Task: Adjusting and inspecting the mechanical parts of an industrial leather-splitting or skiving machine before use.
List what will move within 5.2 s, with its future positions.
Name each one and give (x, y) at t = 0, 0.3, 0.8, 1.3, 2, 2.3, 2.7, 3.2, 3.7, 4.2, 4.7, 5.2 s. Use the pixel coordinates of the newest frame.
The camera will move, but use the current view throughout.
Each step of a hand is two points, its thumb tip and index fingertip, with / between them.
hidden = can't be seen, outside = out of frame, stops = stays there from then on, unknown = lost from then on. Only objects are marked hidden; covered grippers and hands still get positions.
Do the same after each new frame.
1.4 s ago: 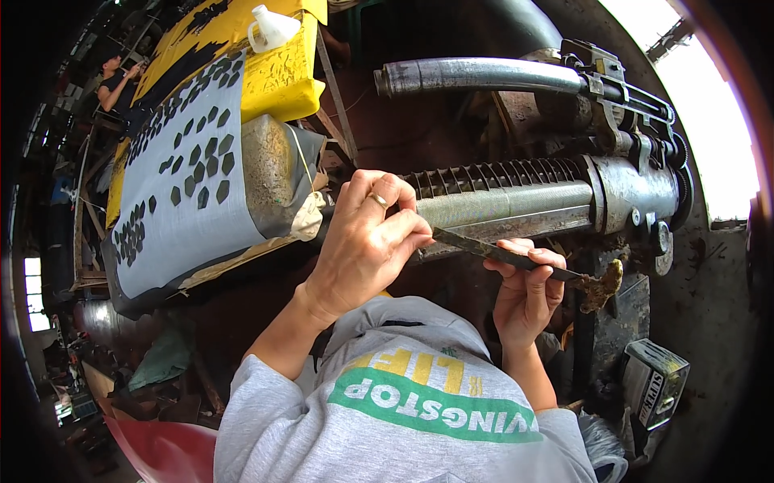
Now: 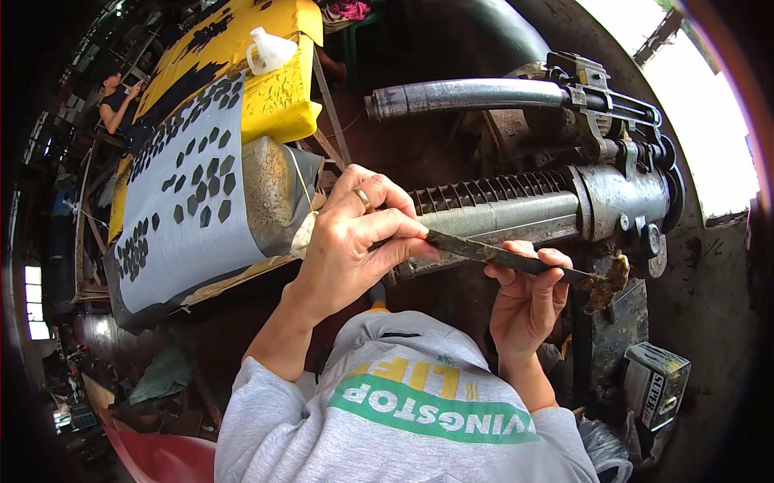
long flat metal blade with a crusted brown end: (522, 262) (520, 258) (509, 267) (500, 270) (503, 263) (504, 260) (501, 257) (505, 258) (509, 261) (505, 260) (500, 259) (495, 258)
left hand: (428, 254)/(417, 237) (427, 256)/(416, 242) (353, 192)/(350, 185) (348, 194)/(343, 171) (343, 207)/(342, 184) (354, 208)/(355, 182) (347, 212)/(345, 185) (353, 213)/(352, 186) (358, 214)/(359, 189) (364, 217)/(368, 193) (355, 218)/(360, 195) (364, 217)/(369, 193)
right hand: (562, 276)/(542, 251) (565, 270)/(542, 244) (530, 283)/(507, 255) (515, 278)/(497, 256) unknown

